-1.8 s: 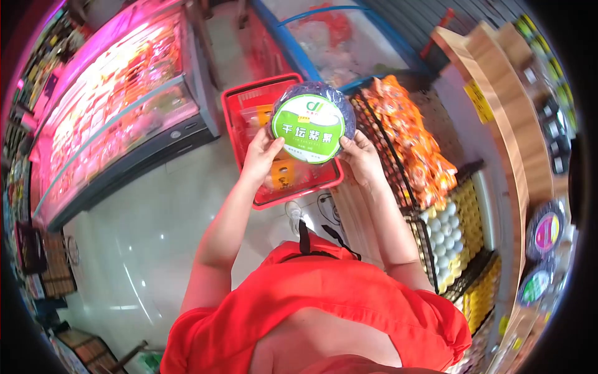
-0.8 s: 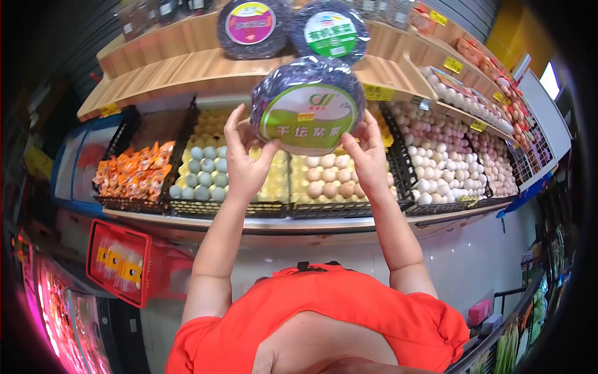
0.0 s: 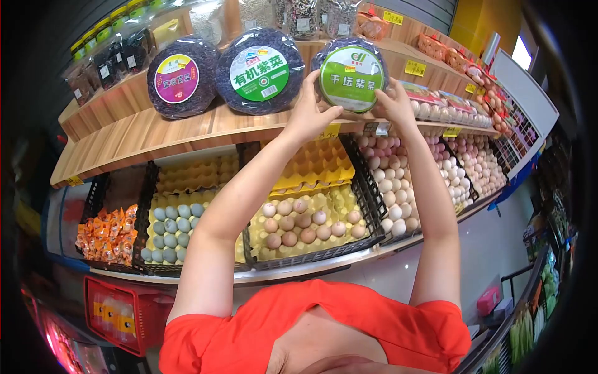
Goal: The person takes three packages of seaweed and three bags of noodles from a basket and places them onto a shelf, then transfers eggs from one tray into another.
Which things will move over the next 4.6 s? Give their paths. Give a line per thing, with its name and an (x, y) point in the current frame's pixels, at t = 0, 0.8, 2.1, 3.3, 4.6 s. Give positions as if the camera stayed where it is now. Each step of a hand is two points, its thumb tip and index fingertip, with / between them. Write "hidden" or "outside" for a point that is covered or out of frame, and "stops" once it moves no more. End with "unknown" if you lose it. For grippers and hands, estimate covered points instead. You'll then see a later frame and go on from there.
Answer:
round seaweed pack with light green label: (350, 75) (335, 65) stops
left hand: (337, 108)/(318, 70) (340, 87)/(312, 61) unknown
right hand: (378, 89)/(387, 79) (354, 76)/(363, 66) outside (130, 362)/(130, 369) (132, 309)/(134, 308)

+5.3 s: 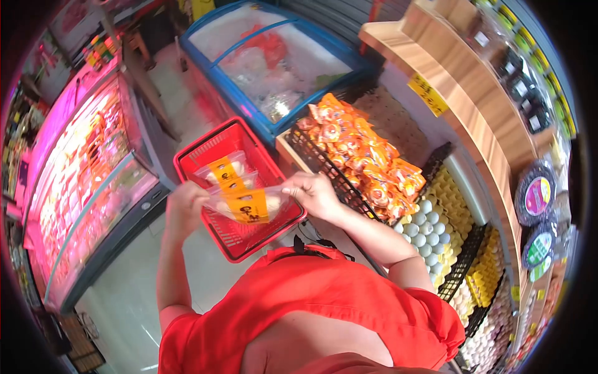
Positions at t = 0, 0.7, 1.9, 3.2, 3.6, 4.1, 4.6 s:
clear noodle bag with orange label: (248, 206) (499, 105) (500, 102) (433, 27) stops
clear noodle bag with orange label: (234, 186) (234, 186) (234, 186) (234, 186) (234, 186) (234, 186) (241, 205)
left hand: (205, 198)/(204, 197) (504, 15)/(505, 18) (473, 114)/(463, 78) (397, 37)/(386, 12) (264, 114)/(257, 96) (220, 219)/(216, 211) (221, 217)/(220, 217)
right hand: (286, 189)/(286, 188) (557, 94)/(553, 91) (492, 145)/(487, 143) (451, 78)/(450, 69) (348, 125)/(339, 107) (270, 197)/(264, 185) (267, 196)/(265, 195)

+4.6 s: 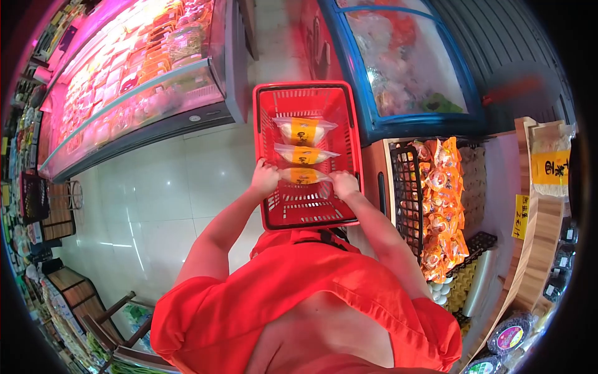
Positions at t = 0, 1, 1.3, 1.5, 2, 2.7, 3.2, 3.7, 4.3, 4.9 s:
clear noodle bag with orange label: (304, 176) (526, 194) hidden (570, 203) (562, 181) stops
clear noodle bag with orange label: (305, 154) (305, 154) (305, 154) (305, 154) (305, 154) (305, 154) (303, 155) (303, 161) (368, 172) (552, 282)
left hand: (277, 177)/(276, 175) (558, 120)/(558, 121) unknown
right hand: (335, 182)/(333, 179) (557, 227)/(555, 220) unknown

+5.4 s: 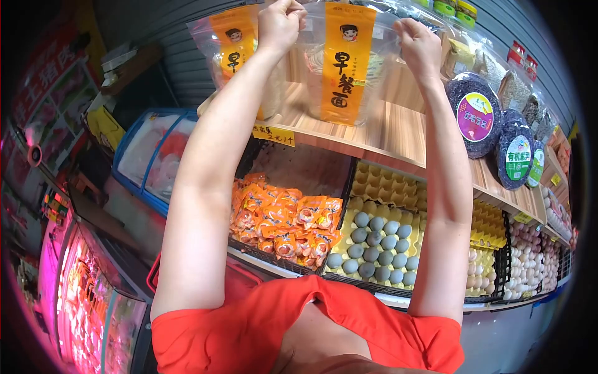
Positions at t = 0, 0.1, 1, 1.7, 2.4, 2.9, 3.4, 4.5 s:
clear noodle bag with orange label: (345, 65) (344, 66) (333, 101) stops
clear noodle bag with orange label: (199, 279) (199, 279) (199, 279) (199, 279) (178, 287) (284, 182) (437, 103) (423, 126)
left hand: (299, 10)/(298, 11) (297, 8)/(297, 8) (170, 188)/(161, 174) (177, 290)/(174, 287) (145, 289)/(146, 289) (145, 104)/(147, 91) (408, 23)/(407, 21) (278, 214)/(272, 199)
right hand: (400, 26)/(397, 23) (397, 24)/(396, 19) (265, 138)/(264, 113) (195, 263)/(188, 256) (183, 266)/(183, 265) (390, 58)/(389, 49) (494, 66)/(494, 56) (434, 142)/(446, 123)

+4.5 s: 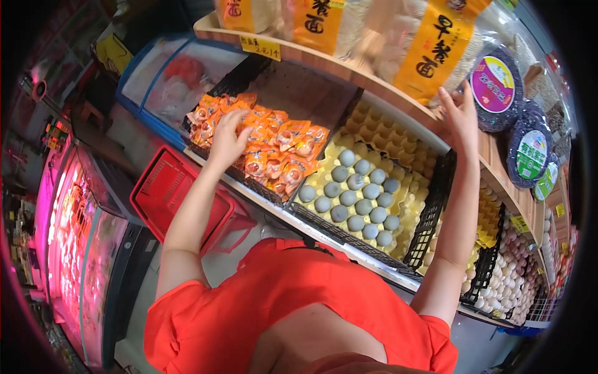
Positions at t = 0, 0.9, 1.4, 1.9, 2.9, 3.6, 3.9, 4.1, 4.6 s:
left hand: (252, 128)/(249, 111) (282, 156)/(289, 137) (309, 224)/(315, 208) (392, 291)/(402, 280) (469, 269)/(476, 260) (467, 284)/(473, 275) (465, 290)/(473, 280) (468, 289)/(475, 278) (475, 281)/(482, 266)
right hand: (440, 90)/(459, 79) (331, 191)/(333, 178) (335, 230)/(333, 219) outside outside/(492, 366) (483, 281)/(487, 272) (474, 277)/(477, 267) (471, 278)/(475, 271) (482, 268)/(486, 260)

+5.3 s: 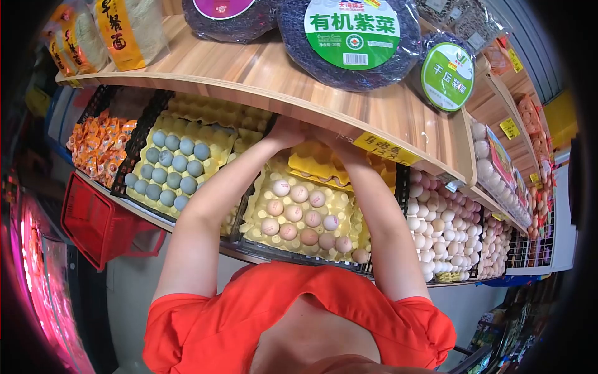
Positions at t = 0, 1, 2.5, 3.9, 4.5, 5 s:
brown egg: (361, 255) (363, 254) hidden (330, 125) hidden hidden
left hand: (314, 134)/(311, 117) (341, 256)/(354, 240) (339, 147)/(335, 125) (277, 198)/(284, 169) (322, 153)/(330, 127) (307, 133)/(309, 121)

